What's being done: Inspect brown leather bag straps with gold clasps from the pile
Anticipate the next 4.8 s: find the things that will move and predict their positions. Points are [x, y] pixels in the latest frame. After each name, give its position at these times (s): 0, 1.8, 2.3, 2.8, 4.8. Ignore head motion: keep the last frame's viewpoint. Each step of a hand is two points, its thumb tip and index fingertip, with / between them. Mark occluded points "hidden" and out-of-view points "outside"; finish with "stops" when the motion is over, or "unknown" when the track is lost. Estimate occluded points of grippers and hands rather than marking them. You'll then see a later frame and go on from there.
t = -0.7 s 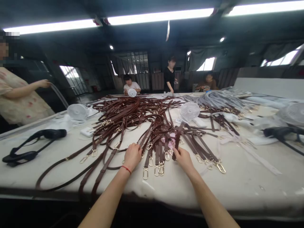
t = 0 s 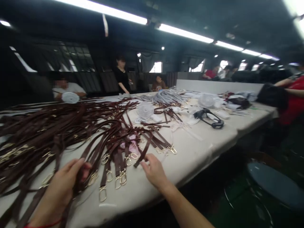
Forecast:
long brown leather strap with gold clasp: [80, 170] [163, 139] [63, 107] [73, 141] hidden
short brown leather strap: [144, 152] [146, 169] stops
left hand: [86, 158]/[89, 166] [52, 166]/[50, 170] outside/[8, 132] [7, 176]/[5, 183] outside

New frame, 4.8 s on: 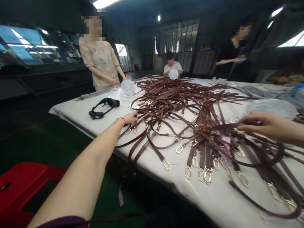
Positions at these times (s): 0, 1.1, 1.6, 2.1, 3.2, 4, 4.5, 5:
long brown leather strap with gold clasp: [228, 127] [156, 111] [171, 85] [180, 112] hidden hidden hidden hidden
short brown buckle strap with gold clasp: hidden hidden hidden hidden [199, 143] [202, 146] [202, 146] [194, 147]
left hand: [139, 119]/[139, 115] [133, 99]/[133, 101] [153, 76]/[158, 74] [195, 130]/[201, 125] [193, 131]/[191, 134] [138, 106]/[136, 106] [164, 118]/[166, 119] [200, 148]/[196, 147]
right hand: [236, 130]/[238, 126] [193, 115]/[191, 117] [217, 126]/[214, 127] [190, 127]/[189, 124] [201, 133]/[198, 130] [203, 125]/[205, 124] [167, 131]/[165, 129] [236, 166]/[227, 167]

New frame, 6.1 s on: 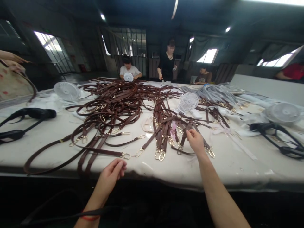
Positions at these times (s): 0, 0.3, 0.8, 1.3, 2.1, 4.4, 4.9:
short brown buckle strap with gold clasp: [150, 141] [150, 141] [150, 141] [150, 141] [157, 134] [155, 153] [155, 153]
short brown buckle strap with gold clasp: [183, 138] [173, 131] [171, 145] [185, 151] [179, 130] [180, 154] [180, 156]
right hand: [186, 131]/[186, 135] [170, 137]/[174, 135] [175, 155]/[176, 157] [189, 162]/[189, 162] [180, 133]/[178, 131] [181, 159]/[175, 152] [182, 157]/[174, 154]

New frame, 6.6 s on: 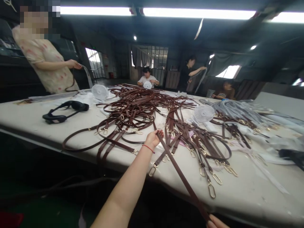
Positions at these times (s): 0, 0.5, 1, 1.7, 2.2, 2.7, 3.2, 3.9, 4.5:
long brown leather strap with gold clasp: [178, 170] [179, 173] [175, 173] [170, 147] [168, 132] [172, 122] [172, 122] hidden hidden
long brown leather strap with plain tip: hidden hidden hidden hidden hidden [187, 138] [184, 140] [199, 129] [189, 162]
left hand: [158, 130]/[159, 130] [158, 126]/[159, 127] [147, 132]/[148, 134] [161, 169]/[165, 165] [163, 159]/[161, 157] [180, 151]/[180, 153] [175, 154]/[173, 158] [166, 138]/[164, 137] [188, 190]/[190, 187]

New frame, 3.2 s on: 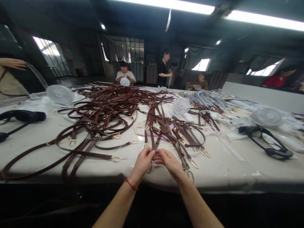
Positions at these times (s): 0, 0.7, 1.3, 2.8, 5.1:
long brown leather strap with plain tip: [161, 136] [175, 123] [167, 158] [162, 182] hidden
left hand: [154, 152]/[153, 156] [147, 137]/[145, 136] [168, 185]/[171, 181] [156, 159]/[158, 160] unknown
right hand: [158, 150]/[155, 154] [176, 124]/[173, 122] [165, 161]/[163, 159] outside unknown

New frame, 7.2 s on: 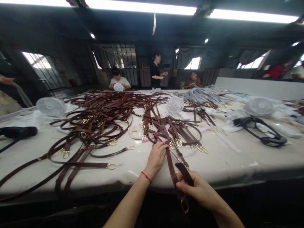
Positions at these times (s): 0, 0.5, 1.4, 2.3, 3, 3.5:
long brown leather strap with plain tip: [186, 177] [179, 157] [174, 167] [179, 177] [167, 183] [166, 177]
short brown buckle strap with gold clasp: [156, 138] [148, 142] [148, 149] [148, 155] [146, 153] [150, 151]
left hand: [166, 152]/[170, 148] [150, 142]/[149, 142] [152, 155]/[151, 150] [153, 158]/[155, 159] [152, 157]/[154, 158] [155, 158]/[157, 159]
right hand: [177, 184]/[181, 186] [168, 156]/[169, 156] [160, 163]/[160, 162] [181, 174]/[173, 182] [172, 187]/[175, 193] [170, 180]/[171, 185]

